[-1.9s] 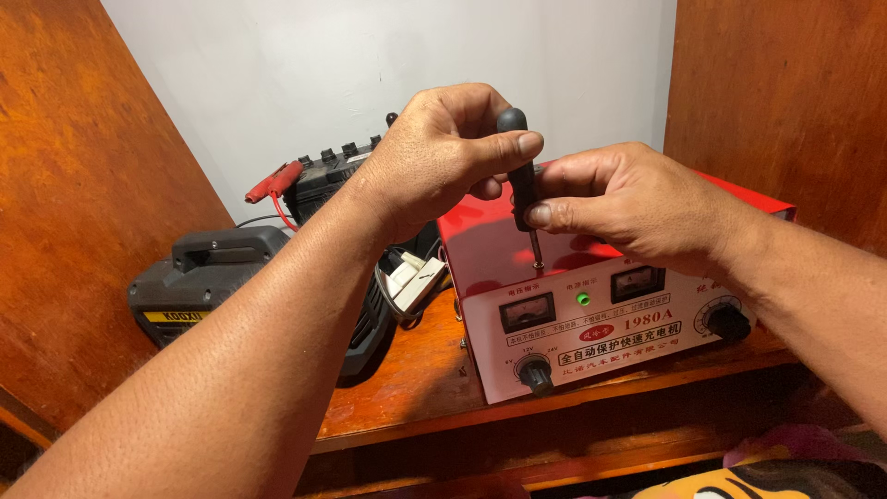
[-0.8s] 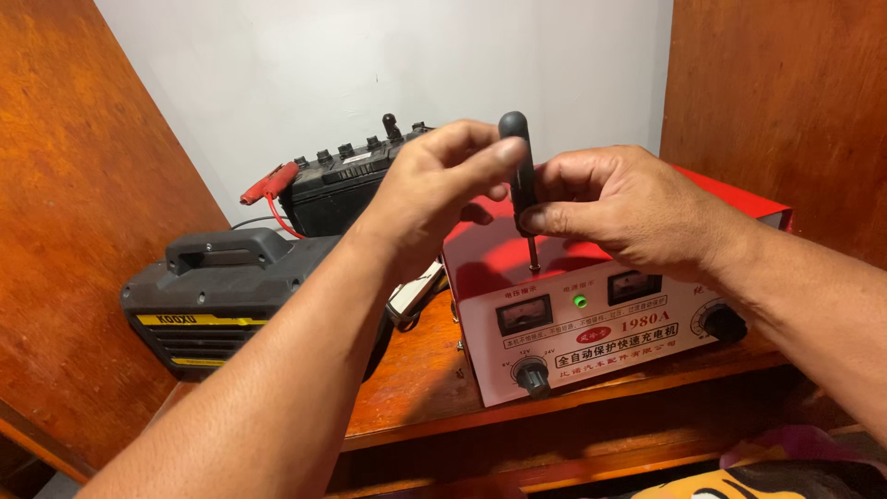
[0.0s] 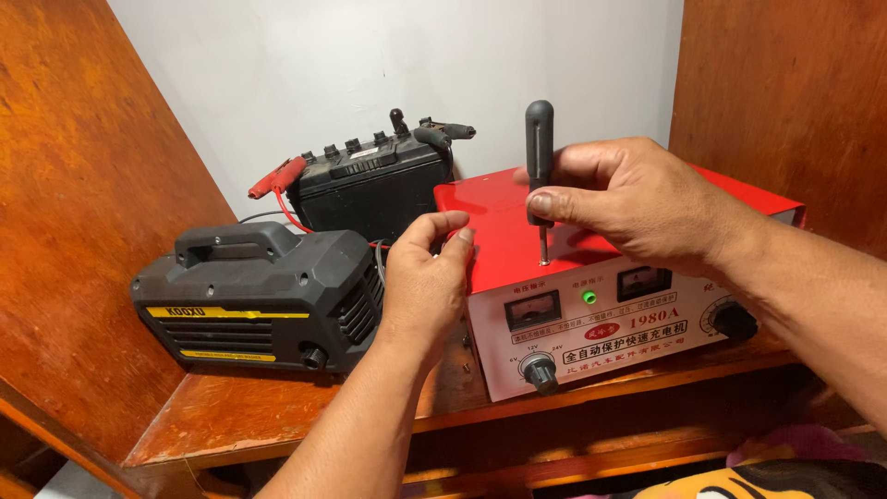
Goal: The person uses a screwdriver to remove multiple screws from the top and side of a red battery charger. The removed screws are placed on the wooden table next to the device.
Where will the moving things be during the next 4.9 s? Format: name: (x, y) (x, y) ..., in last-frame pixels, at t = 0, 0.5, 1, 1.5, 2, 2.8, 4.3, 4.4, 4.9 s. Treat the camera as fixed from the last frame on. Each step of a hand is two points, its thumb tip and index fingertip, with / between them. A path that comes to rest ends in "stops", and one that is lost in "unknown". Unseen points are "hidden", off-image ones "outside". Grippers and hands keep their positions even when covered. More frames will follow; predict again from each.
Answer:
black-handled screwdriver: (541, 177) (534, 179) (542, 176) (535, 181) (532, 181) (526, 183) (422, 214) (404, 212) (402, 211)
small silver screw: (545, 263) (544, 265) (547, 261) (543, 263) (544, 265) (545, 265) (522, 260) stops
left hand: (469, 229)/(471, 219) (532, 238)/(533, 245) (499, 187)/(506, 181) (525, 187)/(528, 165) (532, 188)/(533, 178) (533, 190)/(532, 184) (451, 200)/(446, 214) (432, 191)/(428, 197) (423, 195)/(425, 221)
right hand: (536, 199)/(525, 206) (541, 192)/(526, 175) (548, 192)/(529, 182) (540, 210)/(522, 200) (545, 207)/(532, 186) (542, 217)/(540, 200) (633, 191)/(667, 194) (631, 198)/(660, 202) (643, 207)/(666, 199)

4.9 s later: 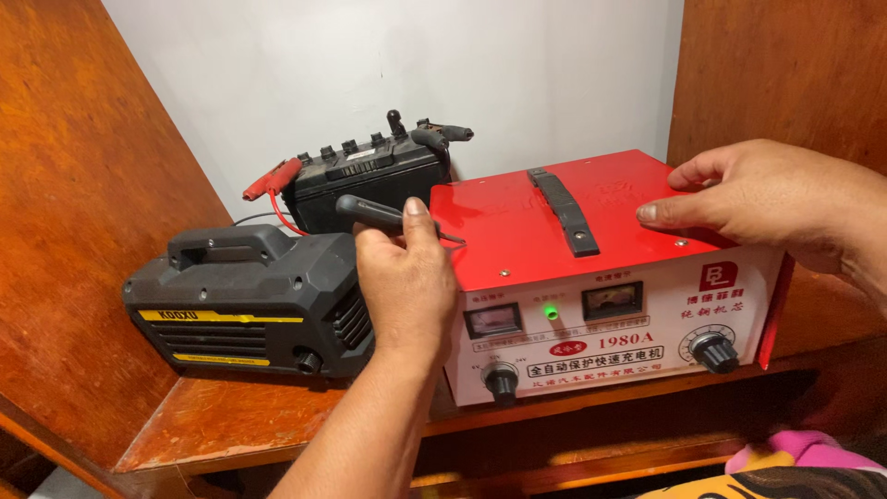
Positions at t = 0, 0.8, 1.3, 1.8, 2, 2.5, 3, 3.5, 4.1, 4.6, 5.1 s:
black-handled screwdriver: (394, 219) (395, 209) (392, 206) (422, 216) (423, 218) (444, 212) (446, 208) (444, 210) (448, 205) (387, 217) (389, 224)
red battery charger: (599, 269) (603, 271) (624, 276) stops
small silver screw: (504, 273) (504, 273) (504, 273) (504, 273) (504, 273) (520, 286) (524, 284) (509, 289) stops
left hand: (415, 202)/(417, 228) (424, 196)/(423, 200) (419, 191)/(423, 196) (457, 204)/(455, 212) (456, 209)/(451, 220) (480, 206)/(471, 214) (487, 195)/(479, 209) (479, 200)/(471, 212) (489, 202)/(463, 226) (402, 193)/(408, 216) (397, 198)/(412, 213)
right hand: (642, 215)/(666, 205) (566, 257)/(555, 206) (553, 258)/(546, 196) (531, 278)/(522, 236) (534, 281)/(530, 258) (521, 270)/(509, 241) (473, 266)/(461, 252) (461, 272)/(467, 268) (482, 290)/(488, 273) (484, 282)/(495, 281) (492, 286)/(493, 284)

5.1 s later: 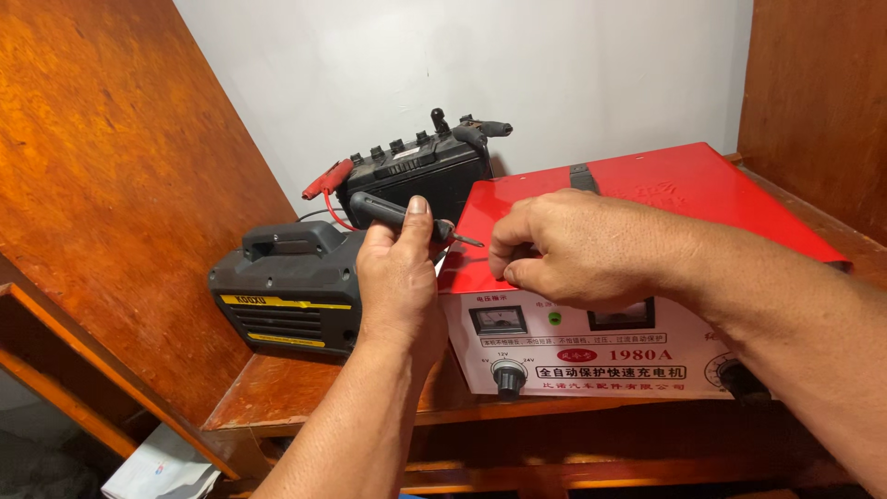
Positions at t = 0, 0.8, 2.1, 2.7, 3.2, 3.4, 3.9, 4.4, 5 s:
black-handled screwdriver: (410, 220) (422, 221) (421, 241) (420, 239) (421, 219) (422, 228) (451, 220) (453, 227) (365, 261)
small silver screw: (503, 276) (500, 274) (500, 274) (506, 274) (502, 252) hidden hidden hidden hidden
left hand: (416, 196)/(432, 209) (433, 204)/(445, 219) (427, 226)/(444, 241) (428, 224)/(444, 235) (432, 206)/(443, 229) (430, 202)/(445, 233) (454, 198)/(475, 213) (447, 205)/(467, 220) (368, 239)/(385, 260)
right hand: (504, 278)/(507, 277) (509, 278)/(520, 282) (501, 281)/(499, 271) (511, 275)/(491, 279) (495, 254)/(510, 260) (550, 218)/(555, 218) (618, 191)/(626, 191) (634, 177)/(644, 180) (505, 255)/(512, 247)

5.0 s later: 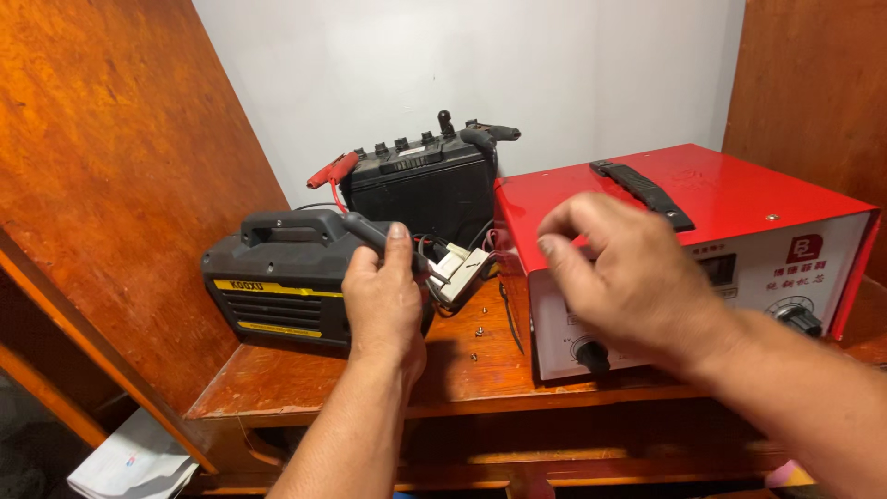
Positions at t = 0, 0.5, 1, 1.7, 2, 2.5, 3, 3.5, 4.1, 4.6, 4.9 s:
black-handled screwdriver: (392, 248) (384, 308) (386, 334) (391, 340) (399, 320) (461, 225) (527, 225) (517, 217) (642, 167) (707, 150) (721, 150)
left hand: (397, 226)/(412, 249) (394, 293)/(408, 313) (401, 330)/(386, 332) (402, 337)/(395, 336) (405, 313)/(397, 310) (472, 211)/(461, 218) (539, 212)/(526, 196) (527, 204)/(523, 195) (656, 147)/(639, 147) (710, 123)/(687, 120) (719, 129)/(701, 124)
right hand: (550, 241)/(553, 235) (448, 337)/(453, 341) (460, 351)/(458, 359) (462, 351)/(463, 340) (454, 333)/(447, 304) (618, 205)/(626, 193) (781, 174)/(787, 183) (841, 162)/(820, 159) (789, 192)/(774, 196) (837, 193)/(805, 180) (836, 198)/(804, 185)

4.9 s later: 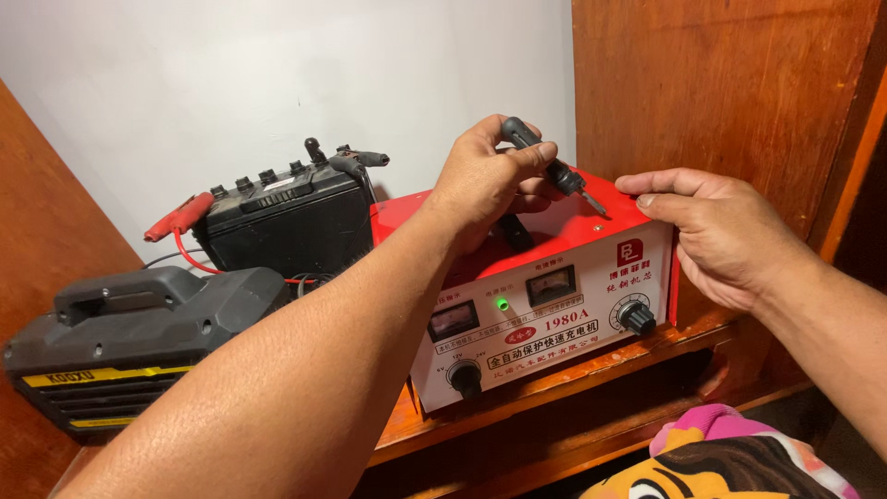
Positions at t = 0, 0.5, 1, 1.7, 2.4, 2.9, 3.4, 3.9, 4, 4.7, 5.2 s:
black-handled screwdriver: (553, 166) (556, 167) (563, 162) (562, 163) (570, 156) stops
left hand: (547, 148)/(534, 144) (562, 143)/(545, 143) (566, 139)/(552, 141) (567, 137)/(550, 141) (582, 137)/(563, 133) (591, 137)/(580, 147) (586, 143)/(572, 156) (586, 143)/(571, 153) (575, 135)/(572, 143) (575, 120)/(578, 131) (583, 126)/(562, 147)
right hand: (644, 199)/(622, 189) (642, 195)/(621, 192) (639, 203)/(614, 193) (640, 195)/(618, 185) (613, 188)/(598, 188) (589, 185)/(590, 196) (585, 183)/(590, 201) (583, 181)/(588, 202) (581, 179)/(586, 202) (602, 177)/(585, 194) (590, 175)/(587, 200)

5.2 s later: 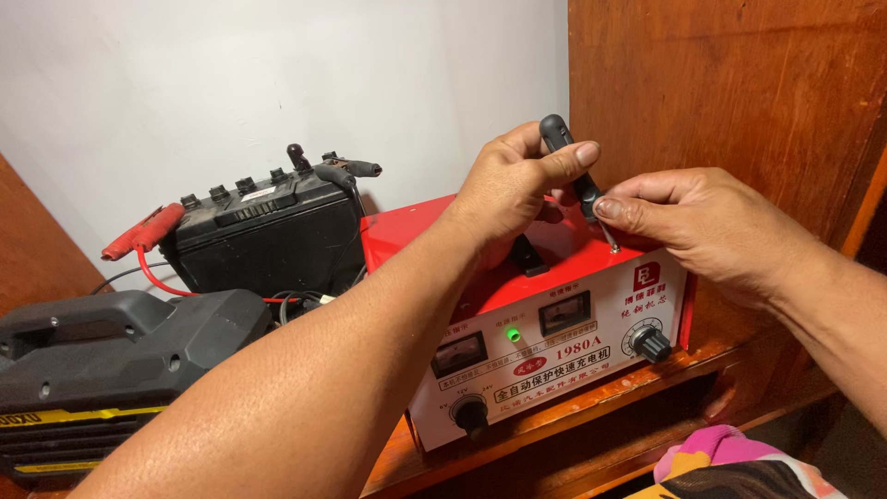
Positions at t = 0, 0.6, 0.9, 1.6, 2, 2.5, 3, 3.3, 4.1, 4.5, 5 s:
black-handled screwdriver: (579, 179) (591, 174) (600, 169) (596, 173) (586, 174) (582, 177) (585, 175) (590, 174) (603, 174) (612, 173) (610, 168)
left hand: (593, 148)/(569, 170) (613, 143)/(590, 157) (617, 143)/(606, 168) (622, 152)/(574, 171) (587, 135)/(590, 132) (587, 141)/(571, 155) (600, 144)/(587, 165) (600, 147)/(596, 166) (431, 264)/(427, 252) (432, 269)/(427, 262) (492, 220)/(485, 209)
right hand: (599, 200)/(594, 225) (613, 202)/(596, 217) (614, 201)/(599, 211) (607, 203)/(601, 231) (597, 207)/(593, 220) (598, 211)/(583, 217) (595, 191)/(586, 192) (603, 190)/(583, 191) (606, 194)/(587, 196) (615, 189)/(591, 187) (608, 184)/(585, 173)

